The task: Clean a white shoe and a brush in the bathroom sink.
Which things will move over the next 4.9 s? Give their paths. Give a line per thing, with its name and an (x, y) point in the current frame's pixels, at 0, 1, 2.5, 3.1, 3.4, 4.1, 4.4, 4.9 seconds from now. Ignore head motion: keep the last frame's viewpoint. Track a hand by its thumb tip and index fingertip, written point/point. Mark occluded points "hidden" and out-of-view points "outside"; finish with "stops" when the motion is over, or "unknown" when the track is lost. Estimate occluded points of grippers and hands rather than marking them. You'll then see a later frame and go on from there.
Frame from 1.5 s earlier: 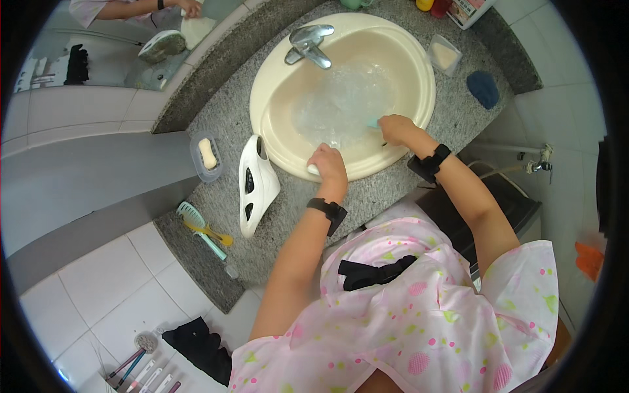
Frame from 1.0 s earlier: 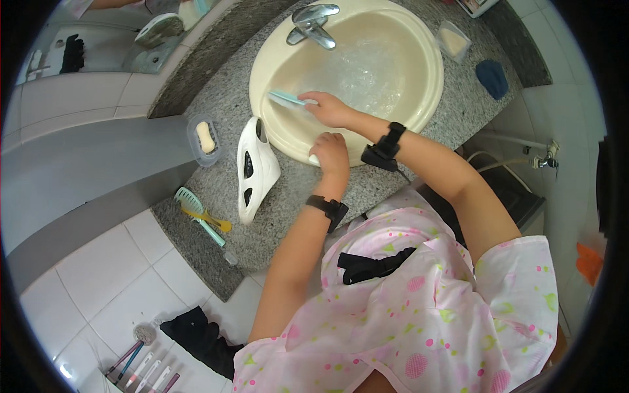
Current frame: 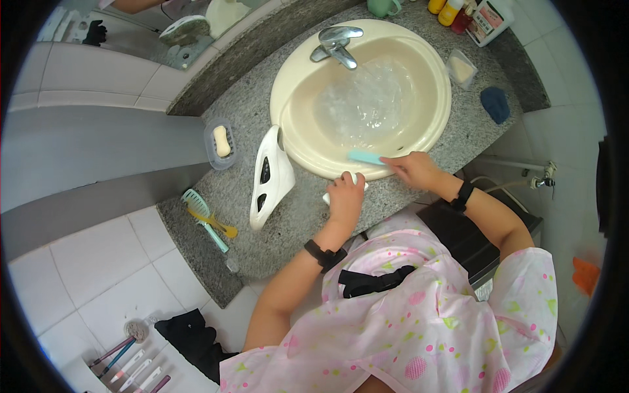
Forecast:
light blue scrub brush: (368, 157) (400, 146) (381, 130) (357, 148) (347, 165) (344, 162) (345, 164) (353, 166)
white rectangular soap bar: (342, 193) (314, 192) (338, 158) (332, 140) (319, 137) (322, 134) (328, 133) (333, 133)
left hand: (351, 188)/(354, 173) (324, 181)/(320, 161) (333, 160)/(336, 141) (338, 136)/(333, 128) (324, 127)/(319, 128) (328, 123)/(323, 125) (334, 125)/(327, 125) (338, 127)/(329, 125)
right hand: (396, 166)/(384, 158) (423, 164)/(414, 149) (398, 134)/(392, 129) (369, 162)/(358, 160) (366, 186)/(355, 162) (364, 184)/(352, 157) (355, 177)/(346, 154) (362, 176)/(354, 159)

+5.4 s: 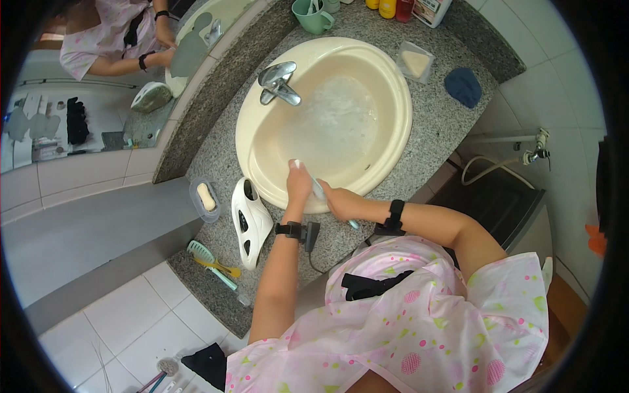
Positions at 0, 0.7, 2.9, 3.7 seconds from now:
light blue scrub brush: (318, 189) (324, 192) (313, 164) (309, 188)
white rectangular soap bar: (299, 167) (306, 169) (309, 184) (294, 183)
left hand: (300, 159)/(296, 158) (304, 161)/(300, 161) (323, 183)/(316, 172) (283, 172)/(291, 170)
right hand: (332, 202)/(320, 179) (345, 210)/(330, 181) (311, 176)/(308, 169) (324, 190)/(315, 181)

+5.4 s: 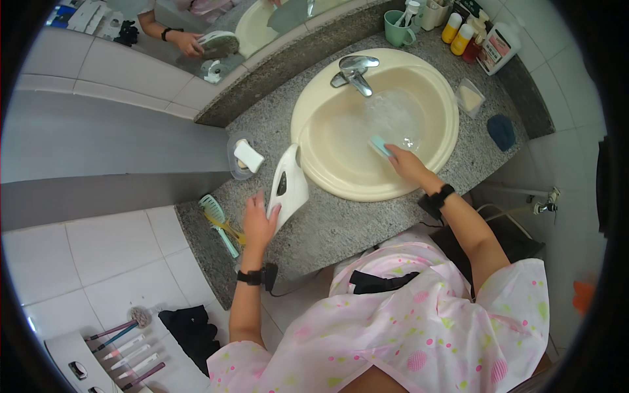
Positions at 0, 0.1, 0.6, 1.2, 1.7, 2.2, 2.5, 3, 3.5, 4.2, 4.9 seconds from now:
white shoe with cutouts: (289, 187) (289, 187) (289, 179) (291, 171) (293, 170) (297, 174) (295, 173) (297, 175) stops
light blue scrub brush: (381, 147) (377, 139) (378, 150) (296, 186) (294, 184) (294, 144) (291, 184) (293, 169) (287, 212) (292, 176) (296, 156)
left hand: (275, 203)/(257, 186) (291, 223)/(266, 200) (282, 220)/(269, 201) (290, 214)/(273, 194) (291, 214)/(274, 191) (290, 214)/(276, 190) (289, 214)/(279, 203) (288, 213)/(282, 206) (285, 216)/(279, 207) stops
right hand: (389, 156)/(385, 144) (388, 149)/(383, 137) (391, 158)/(380, 146) (327, 195)/(301, 182) (326, 193)/(301, 181) (320, 162)/(299, 142) (327, 191)/(298, 180) (322, 187)/(299, 170) (318, 216)/(292, 206) (318, 194)/(299, 178) (321, 181)/(301, 163)

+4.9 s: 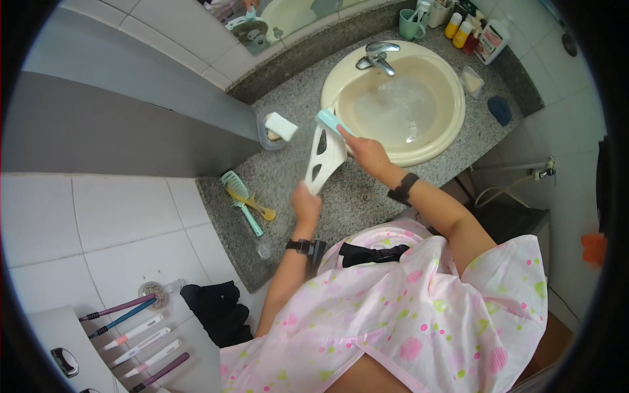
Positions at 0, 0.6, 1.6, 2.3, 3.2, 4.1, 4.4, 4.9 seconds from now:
white shoe with cutouts: (326, 153) (326, 153) (313, 167) (317, 163) (333, 178) stops
light blue scrub brush: (332, 124) (323, 180) (338, 156) (323, 135) (323, 173) (331, 169) (334, 162) (338, 166)
left hand: (312, 191)/(308, 184) (311, 193)/(307, 184) (313, 196)/(290, 184) (317, 196)/(306, 176) (327, 219)/(321, 188) stops
right hand: (354, 149)/(338, 129) (354, 189)/(331, 177) (356, 169)/(346, 155) (339, 144)/(329, 131) (347, 180)/(332, 169) (355, 182)/(342, 169) (355, 176)/(342, 162) (357, 179)/(346, 163)

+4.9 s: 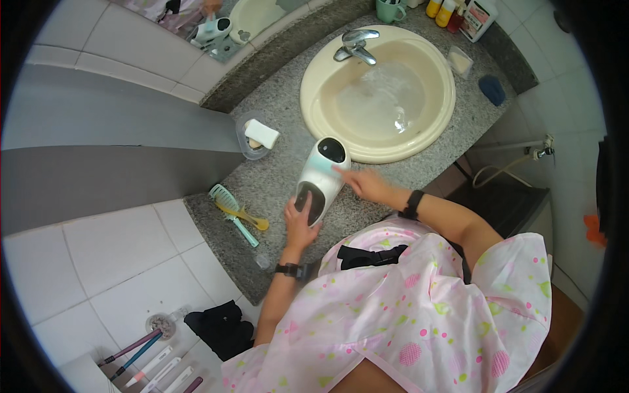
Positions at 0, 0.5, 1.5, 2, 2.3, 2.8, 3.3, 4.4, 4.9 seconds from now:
white shoe with cutouts: (321, 180) (320, 179) (307, 164) (291, 159) (295, 169) (296, 168) (298, 165) stops
light blue scrub brush: (325, 168) (326, 171) (334, 141) (335, 142) (318, 148) (309, 154) (305, 191) (303, 146) (293, 164)
left hand: (320, 221)/(310, 191) (319, 222)/(309, 191) (307, 208)/(295, 185) (290, 204)/(279, 192) (298, 204)/(281, 197) (306, 204)/(289, 198) stops
right hand: (347, 179)/(334, 164) (351, 181)/(338, 166) (357, 156)/(346, 139) (358, 156)/(346, 140) (343, 160)/(329, 146) (340, 164)/(318, 151) (340, 186)/(313, 178) (335, 159)/(313, 143) (325, 171)/(305, 162)

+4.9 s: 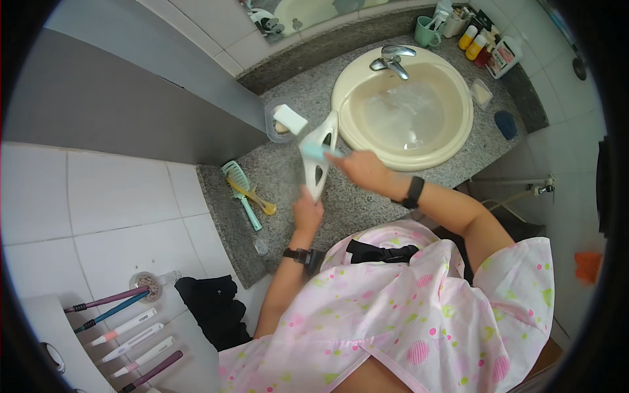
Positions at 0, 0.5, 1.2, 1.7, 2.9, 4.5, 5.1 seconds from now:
white shoe with cutouts: (317, 155) (317, 154) (320, 160) (313, 158) (316, 158) (336, 172) (329, 166)
light blue scrub brush: (317, 152) (323, 155) (349, 120) (344, 119) (354, 122) (375, 137) (351, 130)
right hand: (346, 166)/(329, 153) (355, 170)/(334, 158) (364, 129)/(356, 120) (362, 132)/(353, 118) (364, 133)/(358, 123) (386, 154)/(379, 140) (368, 163)/(352, 141)

